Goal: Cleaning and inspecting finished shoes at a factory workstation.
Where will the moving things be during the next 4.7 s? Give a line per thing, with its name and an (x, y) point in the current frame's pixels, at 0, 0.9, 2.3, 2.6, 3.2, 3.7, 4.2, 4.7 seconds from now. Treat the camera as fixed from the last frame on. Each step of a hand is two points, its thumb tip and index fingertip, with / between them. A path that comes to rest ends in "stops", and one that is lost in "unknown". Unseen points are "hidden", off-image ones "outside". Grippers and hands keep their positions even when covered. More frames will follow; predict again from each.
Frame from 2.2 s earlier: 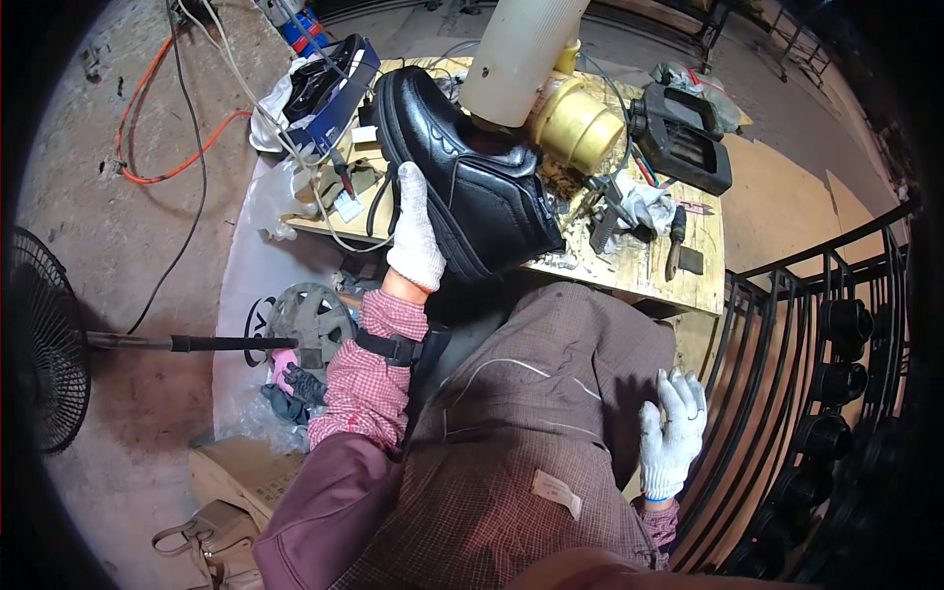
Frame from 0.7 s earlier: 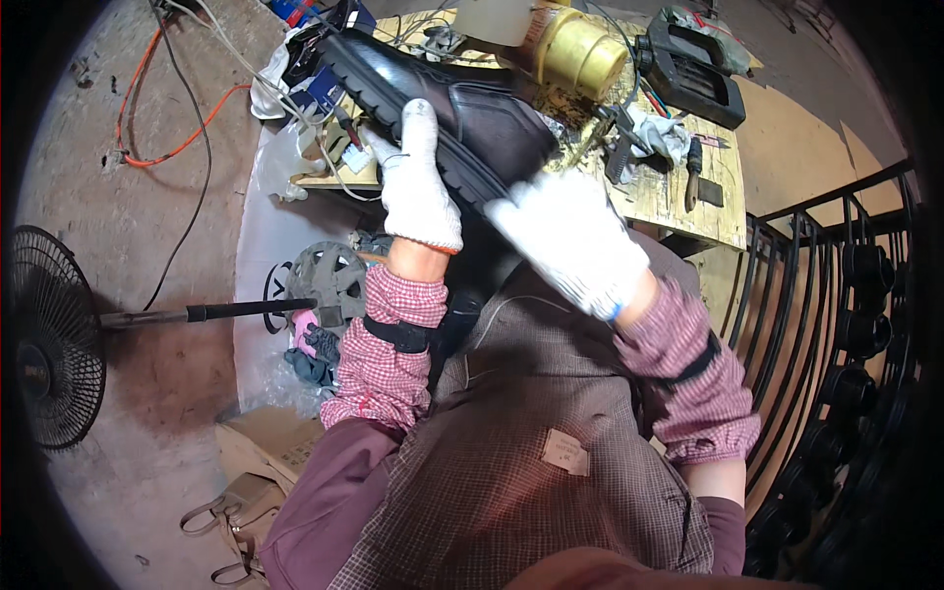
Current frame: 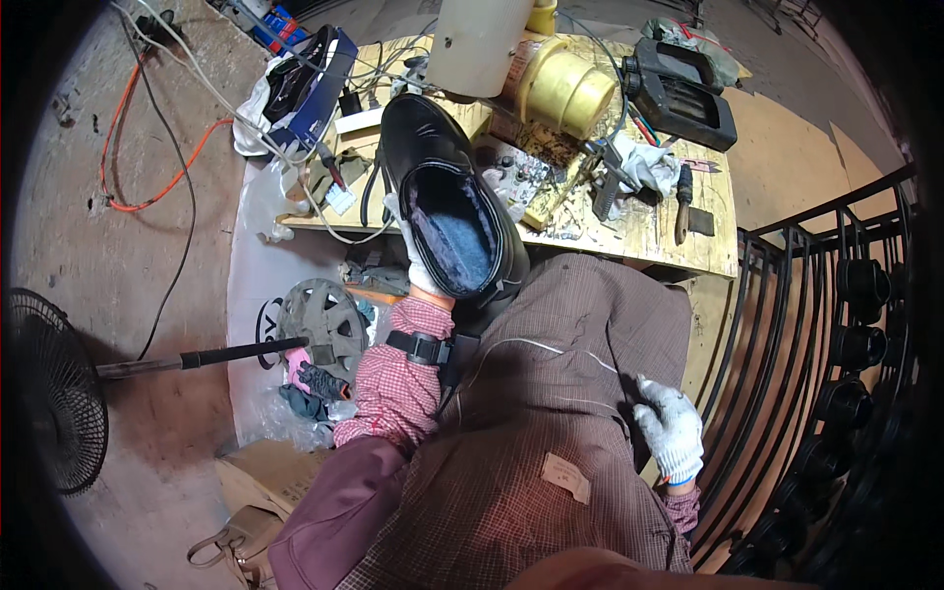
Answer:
black leather shoe: (447, 199) (706, 435) outside stops
black leather shoe: hidden hidden outside (745, 416) (473, 221) (441, 154) (430, 183) (432, 178)
left hand: (409, 200)/(458, 177) (606, 292)/(629, 271) (623, 308)/(650, 274) (587, 341)/(612, 281) (417, 209)/(469, 189) (389, 153)/(433, 132) (411, 187)/(452, 162) (367, 182)/(393, 162)
right hand: (640, 411)/(646, 386) (622, 528)/(663, 487) outside (697, 491)/(716, 478) (590, 414)/(602, 363) (653, 396)/(669, 369) (642, 388)/(654, 358) (648, 384)/(658, 354)

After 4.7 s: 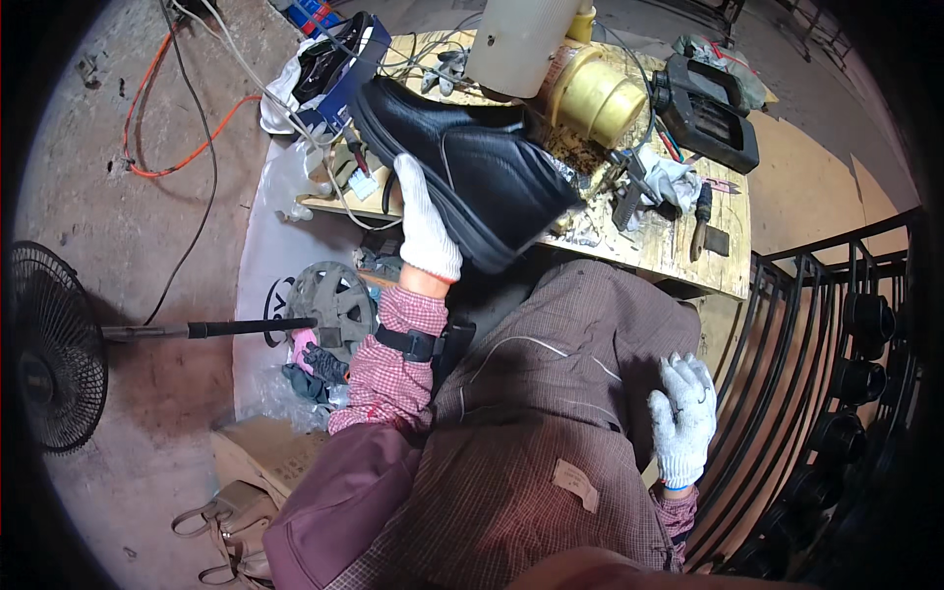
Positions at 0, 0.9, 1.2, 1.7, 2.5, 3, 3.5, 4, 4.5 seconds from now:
black leather shoe: (465, 170) (465, 173) (678, 357) outside hidden hidden hidden hidden hidden
black leather shoe: hidden hidden hidden hidden hidden (591, 311) (488, 174) (472, 146) (445, 104)
left hand: (401, 166)/(426, 150) (424, 175)/(411, 157) (609, 274)/(680, 319) (668, 260)/(666, 254) (649, 325)/(675, 297) (501, 254)/(585, 246) (405, 148)/(454, 129) (405, 124)/(445, 115) (411, 77)/(385, 81)
right hand: (656, 396)/(668, 367) (617, 368)/(646, 310) (617, 496)/(653, 462) outside unknown

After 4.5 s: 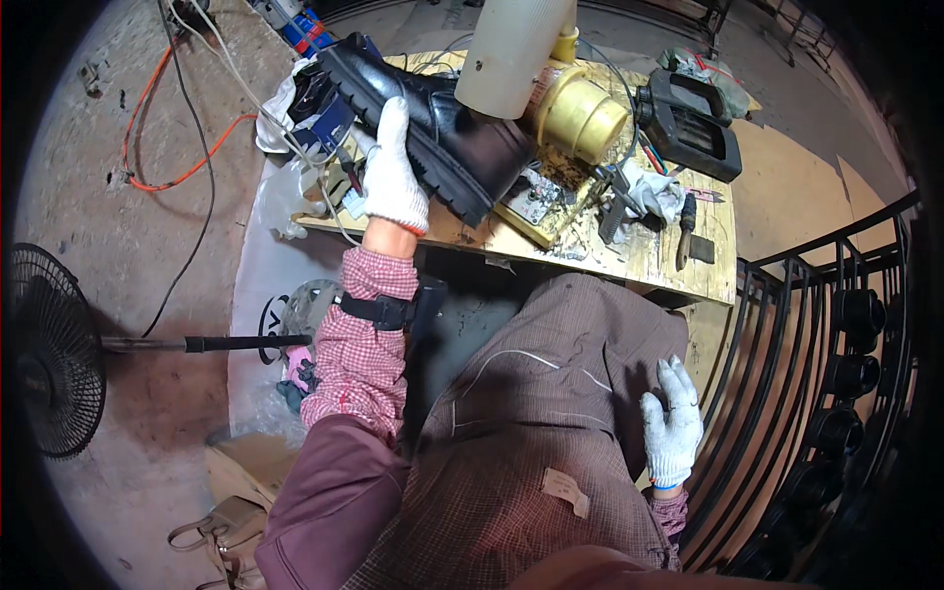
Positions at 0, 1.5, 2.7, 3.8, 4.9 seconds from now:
black leather shoe: (428, 130) (475, 256) hidden hidden hidden
black leather shoe: hidden hidden (837, 515) (472, 174) (417, 137)
left hand: (396, 101)/(372, 105) (394, 239)/(461, 214) (593, 294)/(621, 289) (412, 167)/(469, 153) (401, 126)/(374, 143)
right hand: (651, 397)/(666, 367) (603, 410)/(615, 354) unknown

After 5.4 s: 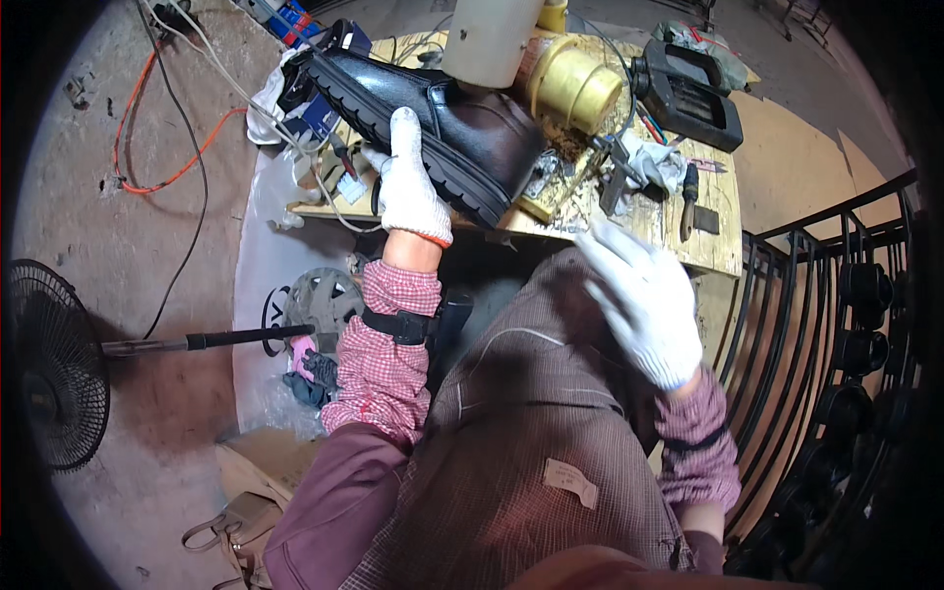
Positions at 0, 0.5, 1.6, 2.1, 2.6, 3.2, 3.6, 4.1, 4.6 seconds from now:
black leather shoe: (425, 133) (419, 126) (446, 207) (703, 325) hidden hidden hidden hidden hidden
black leather shoe: hidden hidden hidden hidden hidden (798, 505) (535, 252) (445, 149) (422, 127)
left hand: (400, 112)/(376, 136) (396, 107)/(358, 134) (398, 196)/(419, 188) (685, 297)/(711, 322) (711, 332)/(723, 310) (612, 308)/(634, 276) (422, 247)/(511, 219) (373, 160)/(439, 133) (376, 144)/(399, 129)
right hand: (596, 288)/(586, 238) (591, 362)/(593, 358) (616, 376)/(616, 347) (689, 519)/(741, 462) unknown

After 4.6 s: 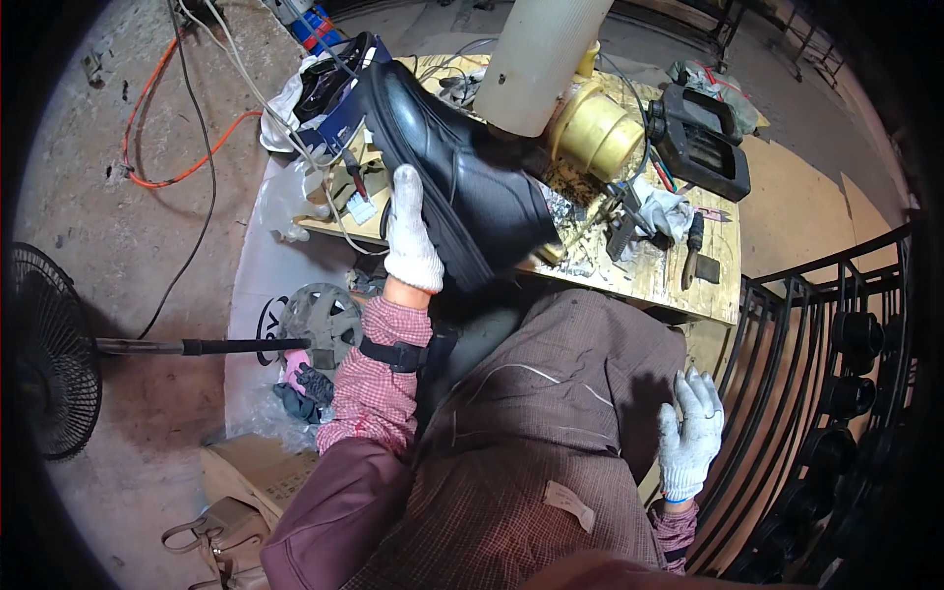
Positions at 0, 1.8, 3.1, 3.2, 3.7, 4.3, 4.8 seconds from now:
black leather shoe: (457, 174) (470, 214) hidden hidden hidden hidden hidden
black leather shoe: hidden hidden hidden hidden (718, 443) (480, 197) (477, 193)
left hand: (398, 171)/(419, 157) (449, 212)/(482, 184) (624, 333)/(647, 312) (620, 332)/(643, 313) (526, 341)/(580, 305) (402, 183)/(458, 162) (452, 180)/(502, 170)
right hand: (669, 409)/(683, 380) (641, 431)/(665, 397) unknown

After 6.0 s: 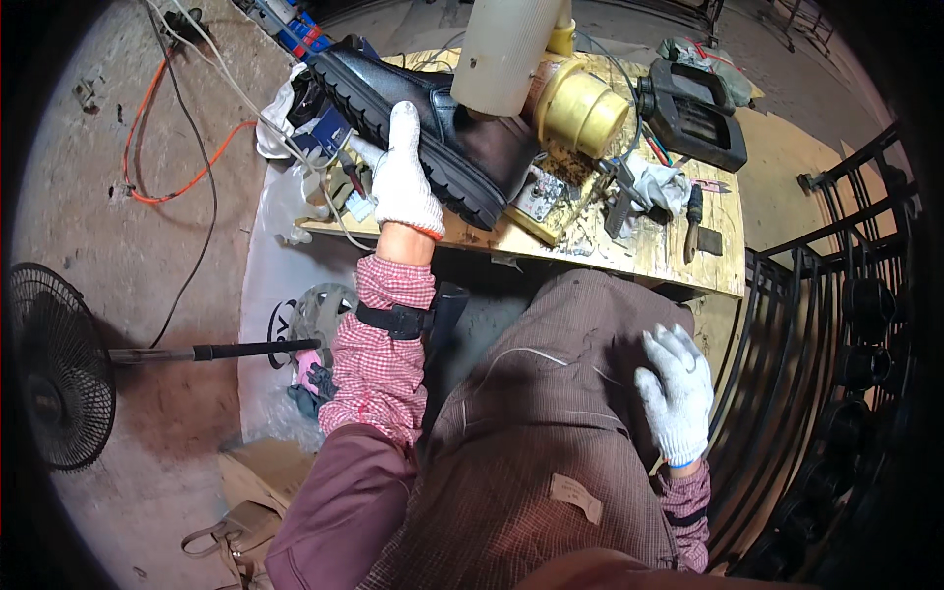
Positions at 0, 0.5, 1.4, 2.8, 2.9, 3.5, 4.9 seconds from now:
black leather shoe: (425, 133) (471, 269) hidden hidden hidden hidden hidden
black leather shoe: hidden hidden hidden (488, 205) (480, 197) (473, 170) (462, 241)
left hand: (401, 109)/(356, 135) (405, 251)/(454, 221) (686, 337)/(701, 318) (395, 205)/(447, 179) (388, 194)/(445, 168) (400, 158)/(438, 141) (407, 247)/(443, 218)
right hand: (641, 372)/(649, 339) (586, 388)/(602, 310) unknown

